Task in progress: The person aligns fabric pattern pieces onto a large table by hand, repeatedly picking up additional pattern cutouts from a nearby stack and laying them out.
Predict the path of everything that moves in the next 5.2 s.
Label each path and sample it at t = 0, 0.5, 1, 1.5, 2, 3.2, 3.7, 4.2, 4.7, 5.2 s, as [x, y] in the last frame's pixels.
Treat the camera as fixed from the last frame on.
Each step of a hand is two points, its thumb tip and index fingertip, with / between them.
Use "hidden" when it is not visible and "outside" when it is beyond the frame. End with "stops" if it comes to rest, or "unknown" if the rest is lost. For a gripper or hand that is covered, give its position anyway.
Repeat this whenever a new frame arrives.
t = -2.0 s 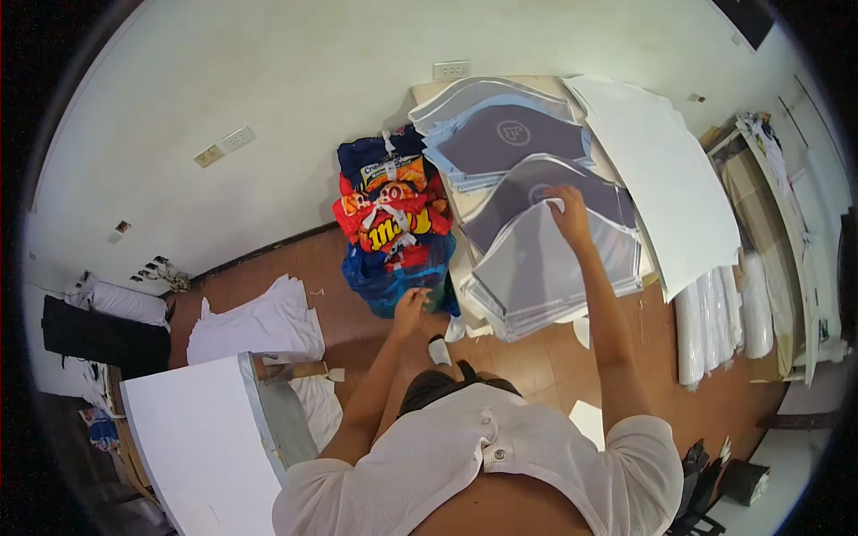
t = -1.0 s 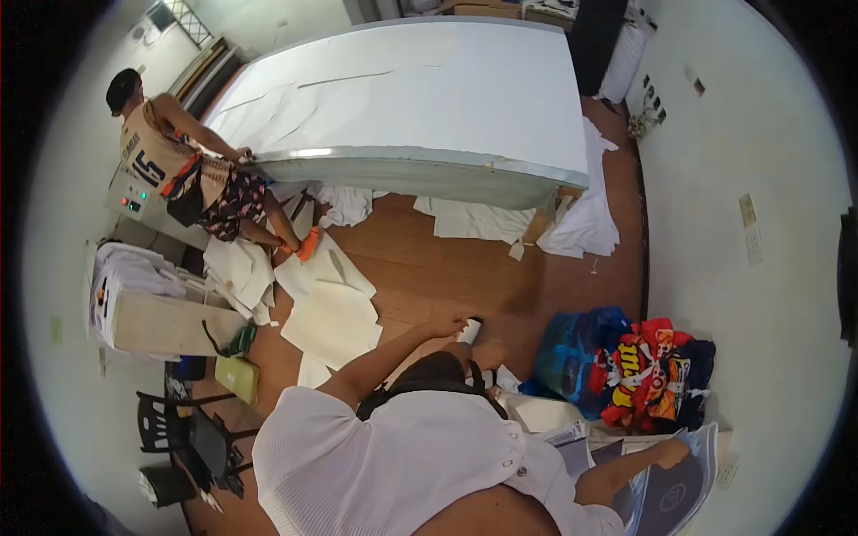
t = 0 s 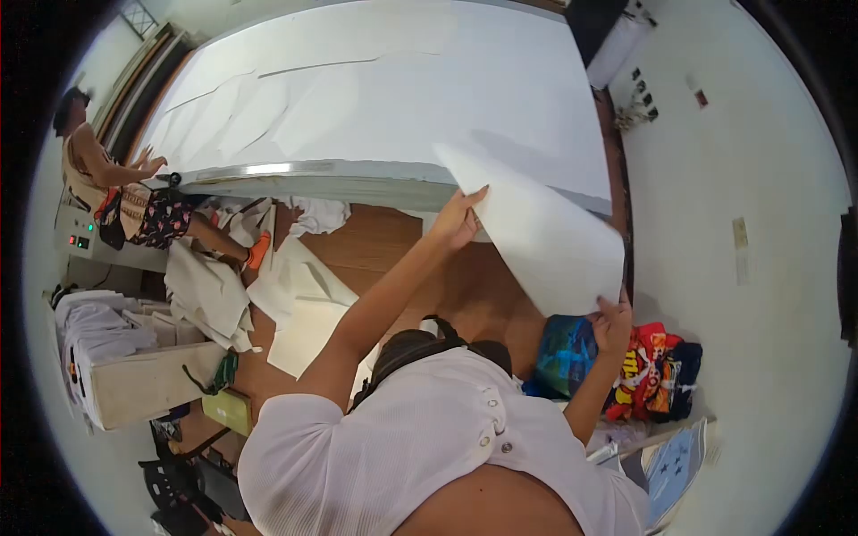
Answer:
sleeve pattern piece, dark print with white back: [550, 241] [384, 114] [367, 82] [372, 62] [365, 70] [377, 24] stops
left hand: [482, 190]/[488, 184] [379, 108]/[386, 106] [358, 94]/[352, 88] [356, 117]/[356, 101] [350, 132]/[350, 119] [401, 29]/[406, 21] outside [691, 408]/[688, 429] outside outside
right hand: [607, 298]/[608, 277] [458, 118]/[466, 114] [414, 98]/[419, 105] [417, 92]/[425, 94] [410, 95]/[416, 99] [455, 68]/[459, 79] [519, 197]/[516, 204] [480, 395]/[473, 387] outside/[456, 534] outside

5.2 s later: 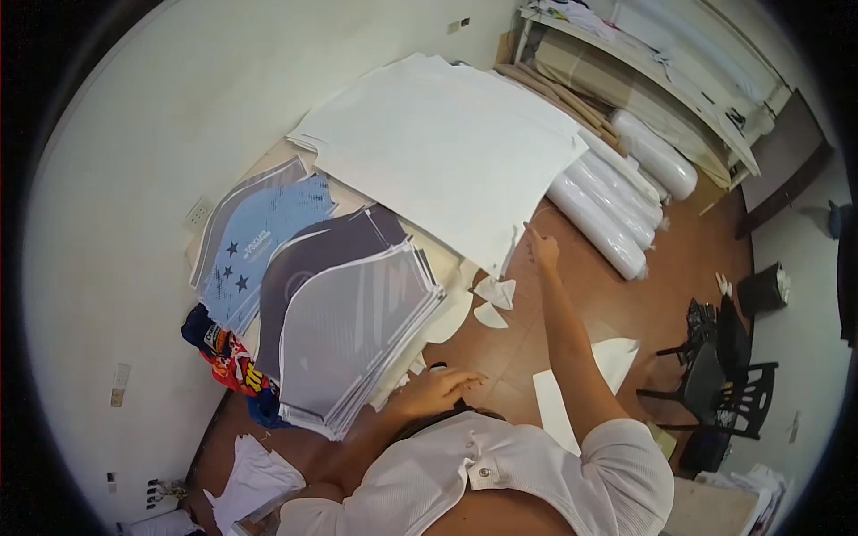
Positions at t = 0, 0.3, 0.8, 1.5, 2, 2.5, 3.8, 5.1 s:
large shirt body pattern piece with white back: [440, 147] [440, 147] [470, 174] [481, 226] [421, 412] outside outside outside
left hand: [463, 387]/[478, 379] [485, 289]/[495, 280] [556, 241]/[569, 248] [511, 406]/[520, 402] outside outside unknown
right hand: [527, 230]/[532, 241] [524, 193]/[527, 208] [561, 234]/[553, 240] [617, 275]/[602, 274] [587, 405]/[575, 410] outside outside outside

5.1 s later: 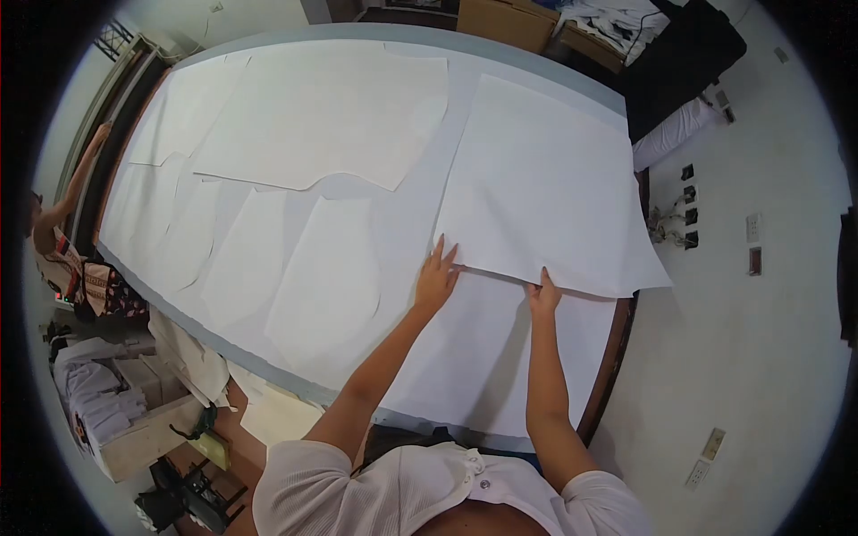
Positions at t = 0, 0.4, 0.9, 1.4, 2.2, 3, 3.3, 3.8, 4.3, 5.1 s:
large shirt body pattern piece with white back: [543, 181] [548, 177] [520, 174] [520, 172] [528, 169] [530, 163] [511, 156] [515, 161] [516, 158] [506, 172]
left hand: [452, 264]/[449, 246] [453, 226]/[449, 218] [418, 224]/[414, 217] [417, 231]/[417, 223] [424, 229]/[423, 223] [426, 226]/[425, 217] [413, 231]/[410, 219] [429, 245]/[417, 224] [429, 241]/[414, 221] unknown
right hand: [546, 270]/[544, 269] [553, 256]/[551, 255] [616, 270]/[612, 269] [621, 276]/[618, 276] [618, 263]/[625, 267] [618, 263]/[624, 265] [602, 257]/[613, 256] [591, 272]/[608, 261] unknown

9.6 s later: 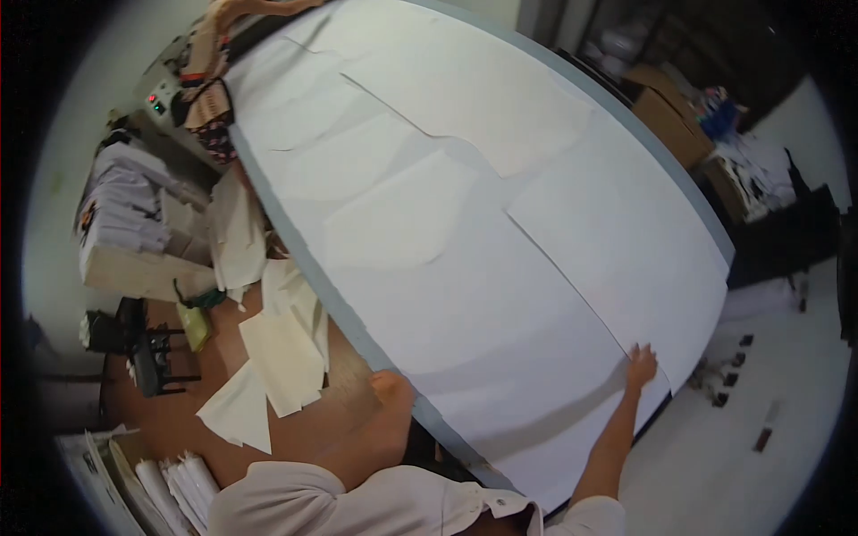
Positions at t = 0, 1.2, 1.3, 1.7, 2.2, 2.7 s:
left hand: [372, 374]/[387, 379] [447, 323]/[425, 314] [496, 325]/[478, 310] [576, 441]/[591, 425] [600, 509]/[617, 501] [622, 535]/[642, 532]
right hand: [636, 346]/[649, 346] [607, 490]/[614, 496] [611, 495]/[617, 500] outside outside outside

